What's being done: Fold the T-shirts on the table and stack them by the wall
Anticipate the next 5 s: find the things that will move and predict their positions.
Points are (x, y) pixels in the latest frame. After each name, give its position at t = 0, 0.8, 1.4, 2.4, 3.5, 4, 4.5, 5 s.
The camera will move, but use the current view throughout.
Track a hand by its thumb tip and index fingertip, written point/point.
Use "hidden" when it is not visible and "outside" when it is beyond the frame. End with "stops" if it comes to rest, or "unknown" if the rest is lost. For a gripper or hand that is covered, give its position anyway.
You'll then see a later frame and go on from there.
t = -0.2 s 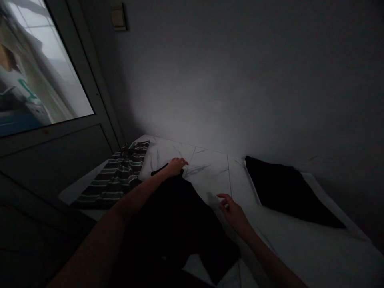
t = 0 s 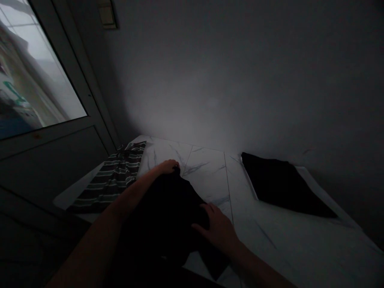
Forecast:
black T-shirt: (170, 220) (202, 163) (209, 164) (202, 166) (216, 122) (212, 137) (219, 128) (209, 139)
right hand: (197, 220)/(199, 206) (256, 135)/(250, 138) (248, 163)/(241, 160) (247, 153)/(250, 156) (280, 68)/(287, 83) (273, 97)/(272, 97) (301, 67)/(301, 72) (289, 114)/(294, 123)

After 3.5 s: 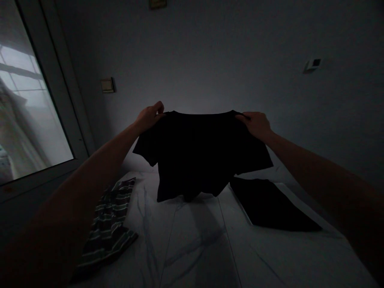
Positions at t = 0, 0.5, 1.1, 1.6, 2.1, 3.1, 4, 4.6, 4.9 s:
black T-shirt: (198, 155) (196, 168) (202, 159) (193, 171) (198, 222) (193, 240) (195, 227) (196, 228) (195, 231)
left hand: (165, 116)/(163, 112) (165, 143)/(159, 137) (164, 122)/(163, 120) (158, 139)/(156, 143) (158, 143)/(158, 144) (174, 178)/(173, 177) (151, 252)/(157, 239) (142, 253)/(144, 253) (138, 260)/(143, 255)
right hand: (231, 117)/(240, 125) (233, 135)/(234, 133) (244, 116)/(245, 117) (243, 147)/(251, 153) (230, 150)/(235, 156) (212, 180)/(213, 181) outside/(204, 281) (253, 270)/(251, 262) (254, 272)/(251, 263)

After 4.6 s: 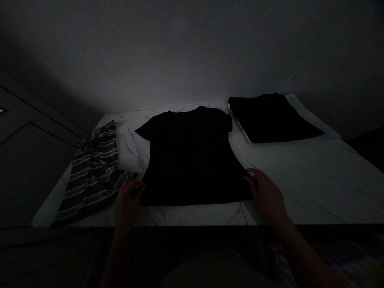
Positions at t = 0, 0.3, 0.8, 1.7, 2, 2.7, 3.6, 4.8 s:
black T-shirt: (192, 158) (191, 160) (191, 160) (187, 153) (185, 155) (184, 153) (193, 160) (189, 160)
left hand: (143, 187)/(144, 186) (141, 191)/(145, 187) (184, 211)/(192, 193) (222, 125)/(217, 118) (223, 124)/(218, 118) (227, 126)/(223, 119) (174, 120)/(175, 115) (162, 122)/(162, 118)
right hand: (246, 177)/(244, 171) (246, 178)/(243, 171) (219, 211)/(203, 201) (231, 117)/(222, 113) (228, 118)/(224, 116) (230, 108)/(229, 105) (181, 115)/(178, 116) (162, 130)/(160, 123)

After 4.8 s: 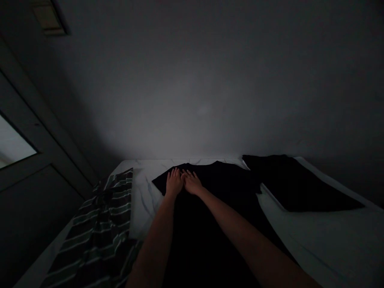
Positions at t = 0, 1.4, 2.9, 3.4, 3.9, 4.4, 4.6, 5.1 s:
black T-shirt: (213, 224) (212, 217) (222, 230) (222, 230) (227, 232) (224, 235) (224, 236) (232, 236)
left hand: (184, 174)/(182, 168) (247, 281)/(244, 266) (178, 274)/(177, 258) outside/(204, 250) outside/(212, 258) (165, 274)/(161, 251) (161, 279)/(161, 271) outside
right hand: (182, 182)/(180, 174) outside outside (167, 198)/(166, 191) (164, 188)/(164, 188) (162, 184)/(158, 180) (165, 179)/(162, 177) (205, 166)/(205, 167)

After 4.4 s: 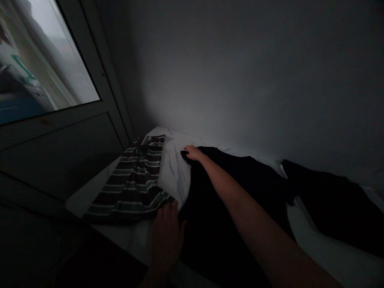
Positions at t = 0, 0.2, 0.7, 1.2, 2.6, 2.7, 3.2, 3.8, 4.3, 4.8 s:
black T-shirt: (231, 218) (230, 219) (238, 222) (237, 221) (223, 205) (224, 206) (244, 222) (228, 211) (234, 213) (234, 209)
left hand: (178, 219)/(179, 204) (175, 221)/(175, 216) (202, 262)/(218, 259) (200, 259)/(216, 261) (304, 197)/(294, 184) (300, 193)/(292, 182) unknown
right hand: (187, 156)/(183, 151) (190, 153)/(188, 150) (234, 155)/(233, 155) (236, 160)/(235, 156) (304, 283)/(304, 264) (304, 282)/(300, 266) outside/(296, 276) outside/(247, 272) outside/(274, 282) (281, 282)/(259, 268)

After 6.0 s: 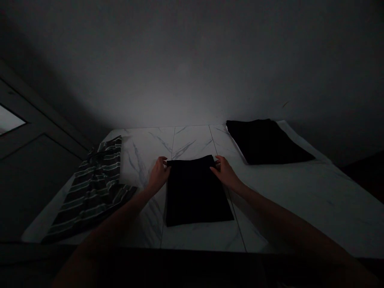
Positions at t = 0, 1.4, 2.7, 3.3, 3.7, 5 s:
black T-shirt: (196, 192) (288, 132) (252, 136) stops
dark striped T-shirt: (93, 190) (93, 190) (93, 190) (128, 200) (148, 206) (197, 172)
left hand: (169, 168)/(167, 161) (252, 145)/(243, 135) (260, 150)/(247, 136) unknown
right hand: (211, 168)/(214, 157) (274, 138)/(275, 136) unknown

